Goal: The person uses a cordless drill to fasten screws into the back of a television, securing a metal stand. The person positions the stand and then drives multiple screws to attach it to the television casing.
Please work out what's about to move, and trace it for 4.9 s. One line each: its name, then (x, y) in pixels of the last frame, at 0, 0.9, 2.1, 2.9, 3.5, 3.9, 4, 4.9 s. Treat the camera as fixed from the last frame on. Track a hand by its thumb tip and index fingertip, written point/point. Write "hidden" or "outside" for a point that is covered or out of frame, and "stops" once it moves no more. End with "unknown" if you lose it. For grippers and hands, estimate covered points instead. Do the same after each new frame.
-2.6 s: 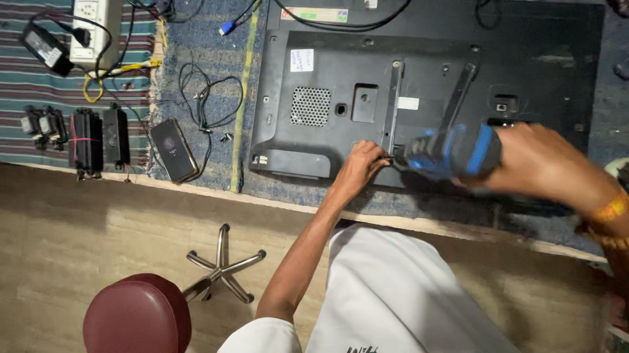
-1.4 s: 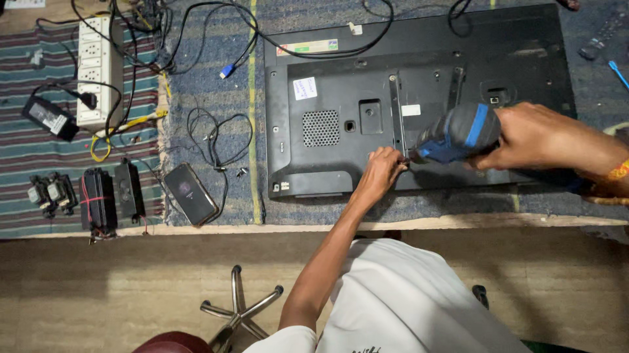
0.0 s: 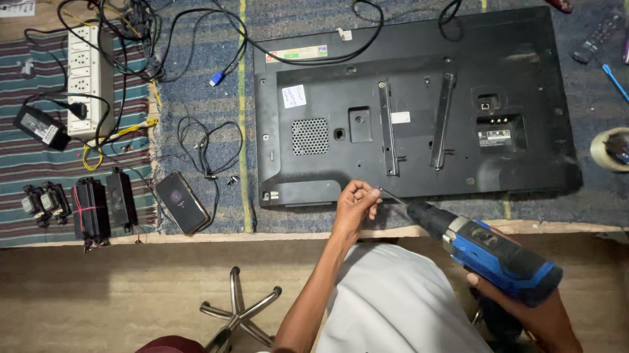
blue and black cordless drill: (488, 255) (503, 271) (492, 262) (504, 236) (494, 197) (468, 200) (468, 201) (441, 226)
small silver screw: (379, 189) (372, 190) (397, 183) (408, 187) (402, 180) (396, 177) (396, 177) (389, 171)
left hand: (376, 192)/(371, 191) (366, 189)/(377, 187) (394, 188)/(411, 187) (413, 195)/(423, 196) (424, 209)/(436, 209) (422, 218)/(432, 219) (419, 219)/(429, 220) (215, 149)/(215, 144)
right hand: (476, 278)/(493, 232) (484, 281)/(504, 241) (481, 288)/(501, 267) (478, 266)/(512, 245) (486, 236)/(506, 176) (460, 234)/(483, 188) (459, 231)/(481, 185) (395, 222)/(419, 175)

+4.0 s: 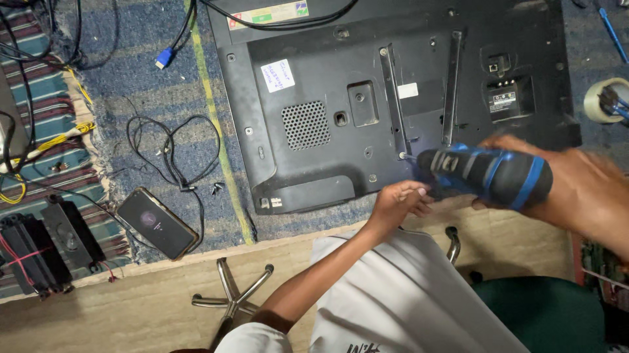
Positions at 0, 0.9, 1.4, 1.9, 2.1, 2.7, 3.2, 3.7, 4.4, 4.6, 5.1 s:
blue and black cordless drill: (484, 176) (463, 208) (452, 209) (450, 224) (448, 230) (522, 220) (568, 191) (563, 175) (570, 170) (565, 171) (559, 172)
dark metal stand bracket: (453, 88) (453, 88) (453, 88) (453, 88) (453, 88) (453, 88) (432, 94) (426, 96) (420, 99) stops
small silver screw: (159, 152) (149, 148) (144, 146) hidden hidden hidden hidden hidden hidden hidden (417, 43)
left hand: (422, 192)/(430, 190) (180, 146)/(177, 140) (145, 137)/(148, 133) (166, 136)/(160, 129) (152, 131)/(145, 132) (347, 88)/(346, 101) (423, 82)/(414, 82) (419, 80)/(410, 84) (391, 87)/(397, 74) (402, 86)/(411, 60) (389, 26)/(393, 25)
right hand: (480, 209)/(494, 156) (414, 209)/(431, 153) (417, 228)/(433, 176) (425, 238)/(441, 188) (431, 255)/(447, 204) (493, 242)/(526, 200) (540, 215)/(572, 175) (538, 202)/(560, 156) (540, 197)/(569, 152) (537, 198)/(565, 155) (536, 197)/(562, 158)

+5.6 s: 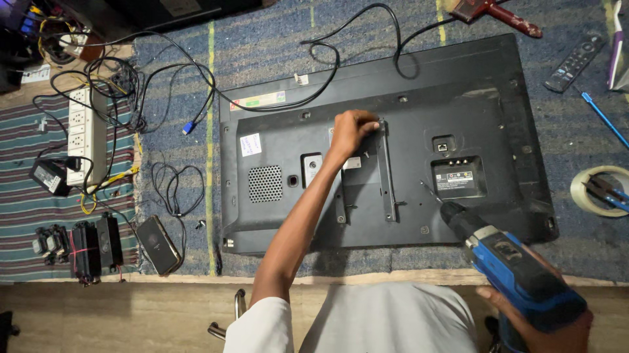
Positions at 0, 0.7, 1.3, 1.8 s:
left hand: (375, 125)/(374, 116) (374, 126)/(384, 105) (379, 122)/(380, 121) (376, 127)/(379, 121)

